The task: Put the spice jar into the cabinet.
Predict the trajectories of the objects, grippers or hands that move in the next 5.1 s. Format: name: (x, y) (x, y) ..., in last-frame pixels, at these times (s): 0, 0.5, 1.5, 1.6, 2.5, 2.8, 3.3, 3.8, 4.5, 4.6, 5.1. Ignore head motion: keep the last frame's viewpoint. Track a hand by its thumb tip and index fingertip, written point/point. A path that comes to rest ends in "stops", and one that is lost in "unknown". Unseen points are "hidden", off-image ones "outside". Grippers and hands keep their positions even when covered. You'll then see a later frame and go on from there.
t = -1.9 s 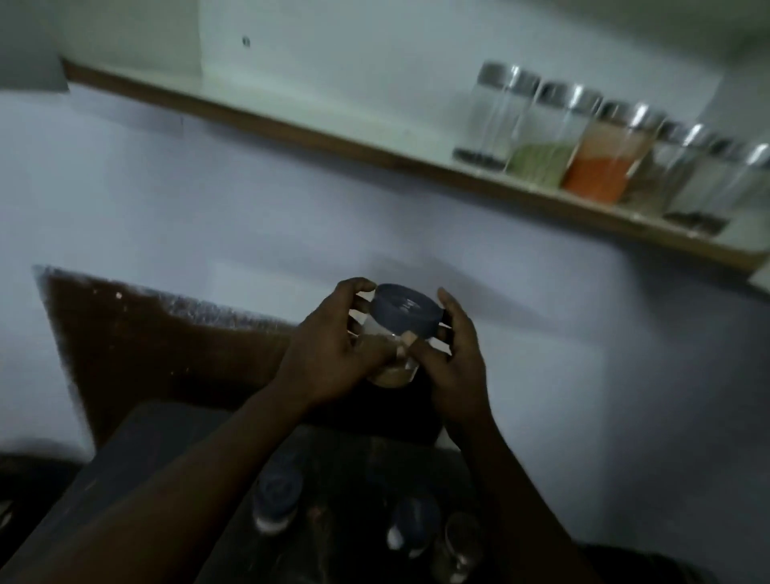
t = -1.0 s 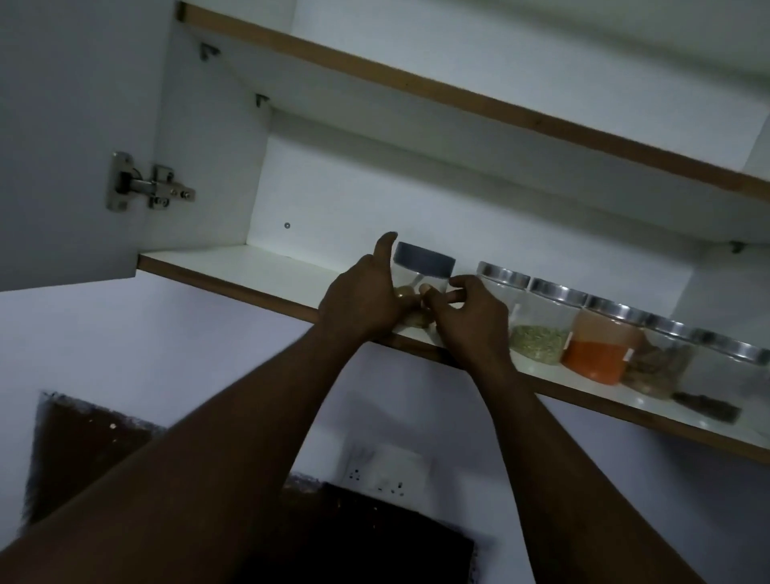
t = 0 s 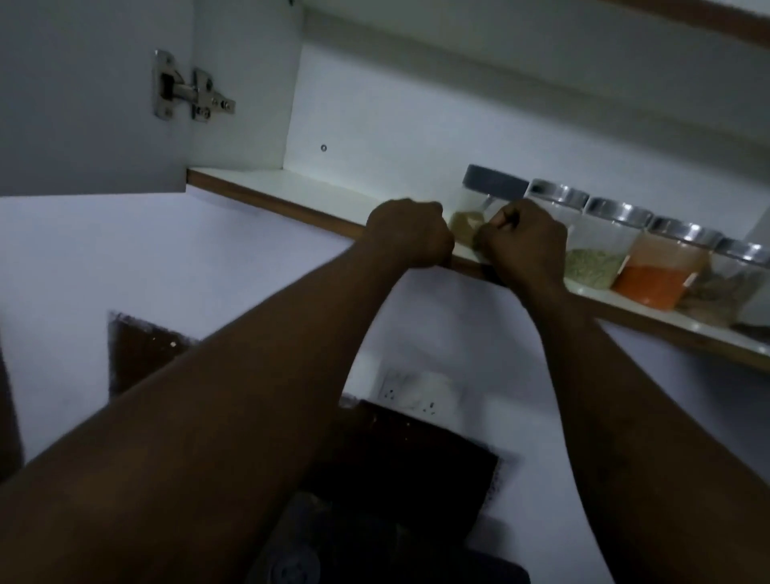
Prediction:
grey-lidded jar of coriander powder: (294, 568) (294, 568) outside (292, 577) (395, 269) (420, 146) (414, 186) (430, 188) hidden hidden hidden
left hand: (443, 236)/(430, 221) (376, 375)/(393, 346) outside/(284, 563) outside/(280, 561) (385, 295)/(369, 217) (412, 161)/(395, 95) (398, 209)/(389, 158) (396, 212)/(402, 185) (466, 530)/(470, 520) outside/(462, 566) outside
right hand: (492, 231)/(492, 231) (389, 376)/(395, 378) outside/(320, 555) outside/(321, 546) (441, 269)/(470, 252) (417, 154)/(465, 136) (430, 203)/(451, 189) (449, 219)/(447, 208) (489, 532)/(486, 518) (480, 582)/(481, 567) outside

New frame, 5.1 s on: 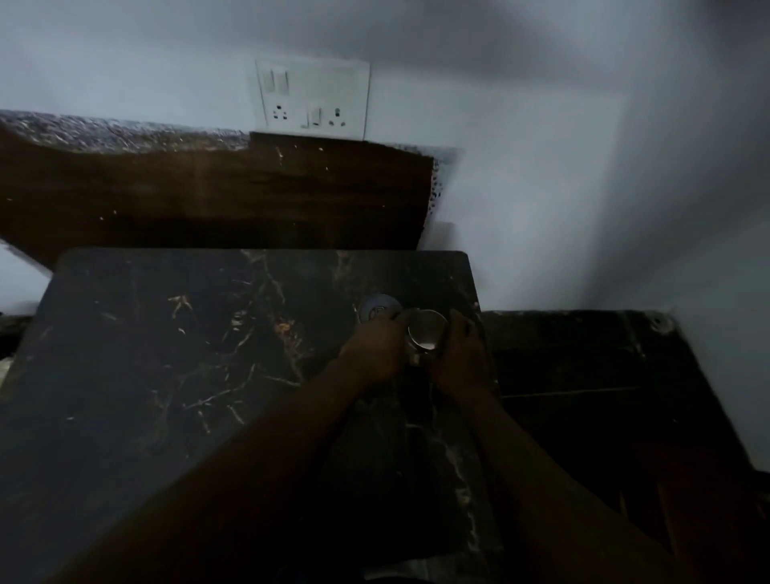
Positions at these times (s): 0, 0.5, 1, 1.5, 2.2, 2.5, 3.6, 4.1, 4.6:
large steel-lidded jar of brown pieces: (423, 336) (427, 339) (414, 268) outside hidden outside outside stops
left hand: (414, 353)/(414, 309) (425, 349)/(426, 308) (404, 302)/(401, 208) unknown
right hand: (410, 351)/(452, 314) (414, 351)/(443, 315) (396, 282)/(439, 236) unknown

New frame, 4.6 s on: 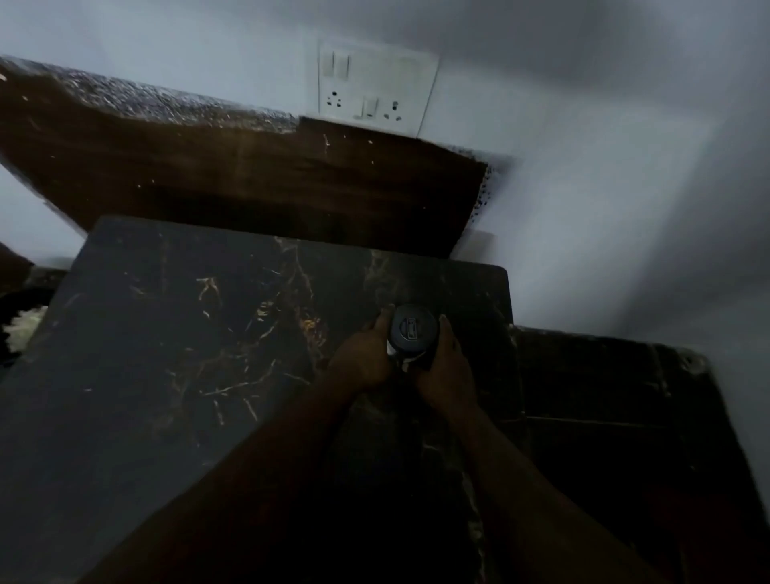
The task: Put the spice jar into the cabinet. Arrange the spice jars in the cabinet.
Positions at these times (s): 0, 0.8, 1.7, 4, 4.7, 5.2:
grey-lidded jar of black pepper: (411, 336) (260, 233) hidden hidden hidden hidden
left hand: (400, 353)/(387, 303) (279, 263)/(238, 180) unknown
right hand: (401, 358)/(445, 317) (278, 267)/(318, 205) unknown

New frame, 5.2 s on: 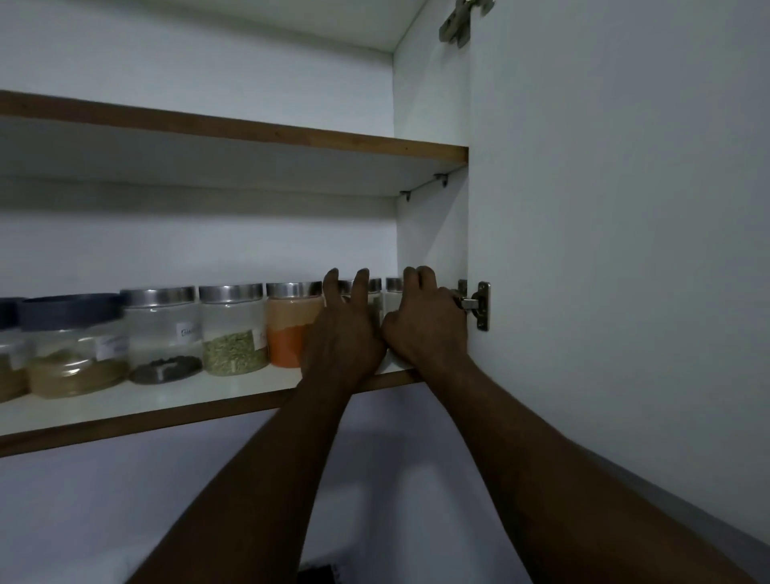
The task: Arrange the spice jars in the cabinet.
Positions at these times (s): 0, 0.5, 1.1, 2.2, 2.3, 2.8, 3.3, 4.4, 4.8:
steel-lidded jar of cinnamon: (363, 303) (363, 303) (363, 303) (363, 303) (363, 303) (363, 303) (359, 313) (322, 326) (322, 326)
steel-lidded jar of cloves: (397, 299) (400, 318) (410, 318) (414, 318) (413, 318) (400, 304) stops
left hand: (389, 321)/(362, 268) (380, 323)/(356, 271) (378, 328)/(334, 263) (400, 328)/(401, 291) (399, 329)/(400, 293) (365, 314)/(340, 292) (354, 319)/(327, 286) (293, 321)/(288, 327) (281, 322)/(262, 321)
right hand: (390, 316)/(409, 277) (397, 303)/(404, 280) (404, 289)/(405, 274) (398, 287)/(412, 275) (397, 287)/(411, 273) (370, 273)/(359, 237) (341, 291)/(354, 281) (323, 263)/(330, 242) (287, 295)/(273, 276)

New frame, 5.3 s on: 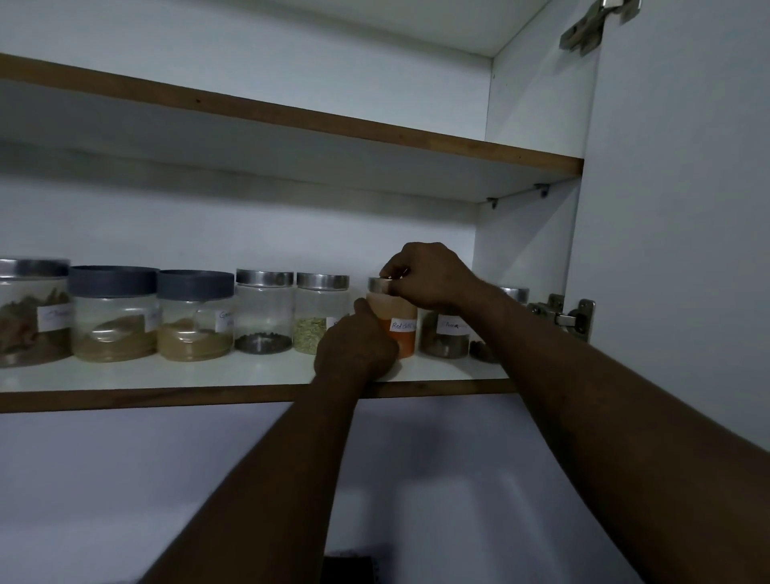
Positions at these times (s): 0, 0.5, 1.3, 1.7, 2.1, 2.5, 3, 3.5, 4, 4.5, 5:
steel-lidded jar of green fennel: (319, 311) (319, 311) (320, 313) (333, 317) (335, 317) (335, 318) (314, 322) stops
steel-lidded jar of red chilli powder: (393, 318) (398, 319) (367, 327) stops
left hand: (401, 343)/(367, 307) (396, 343)/(376, 322) (306, 334)/(297, 328) (322, 343)/(310, 327) (326, 348)/(315, 325) (325, 346)/(315, 321) (226, 326)/(230, 317) (262, 344)/(246, 310) (258, 334)/(247, 320) (264, 341)/(256, 309) (264, 345)/(254, 313)
right hand: (390, 283)/(383, 275) (384, 284)/(392, 273) (322, 280)/(319, 268) (316, 283)/(339, 275) (315, 281)/(342, 274) (321, 282)/(344, 274) (277, 267)/(280, 235) (247, 295)/(269, 264) (262, 276)/(277, 271) (254, 278)/(287, 273) (248, 280)/(286, 274)

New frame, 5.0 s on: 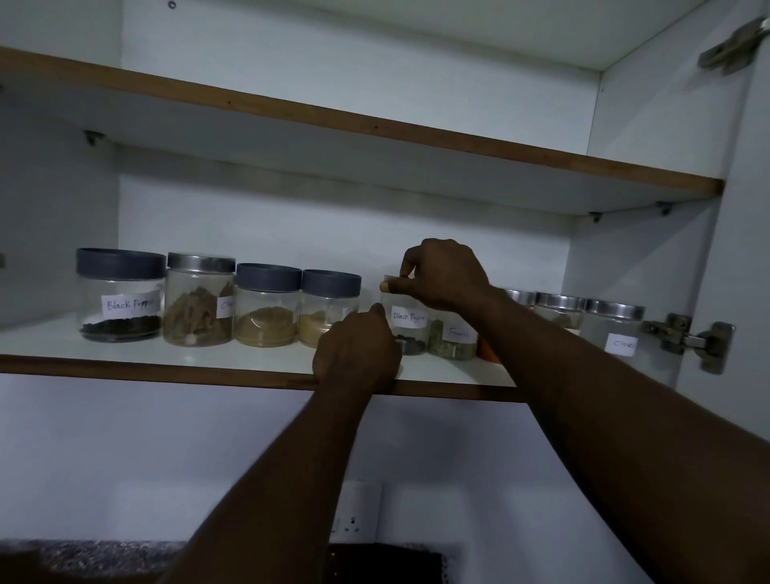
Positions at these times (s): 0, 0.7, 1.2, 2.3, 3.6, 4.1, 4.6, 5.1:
grey-lidded jar of yellowish masala: (328, 307) (332, 307) (345, 312) (344, 311) (338, 315) stops
grey-lidded jar of coriander powder: (267, 306) (267, 306) (267, 306) (267, 306) (273, 304) (277, 304) (286, 304) (286, 304)
steel-lidded jar of black pepper: (405, 317) (389, 334) stops
left hand: (391, 343)/(378, 313) (316, 335)/(303, 323) (328, 342)/(316, 319) (327, 345)/(322, 318) (252, 332)/(240, 320) (267, 336)/(245, 315) (266, 336)/(253, 307) (250, 333)/(254, 300)
right hand: (379, 283)/(406, 279) (329, 297)/(325, 275) (320, 293)/(347, 277) (333, 252)/(347, 256) (266, 272)/(271, 271) (285, 272)/(288, 272) stops

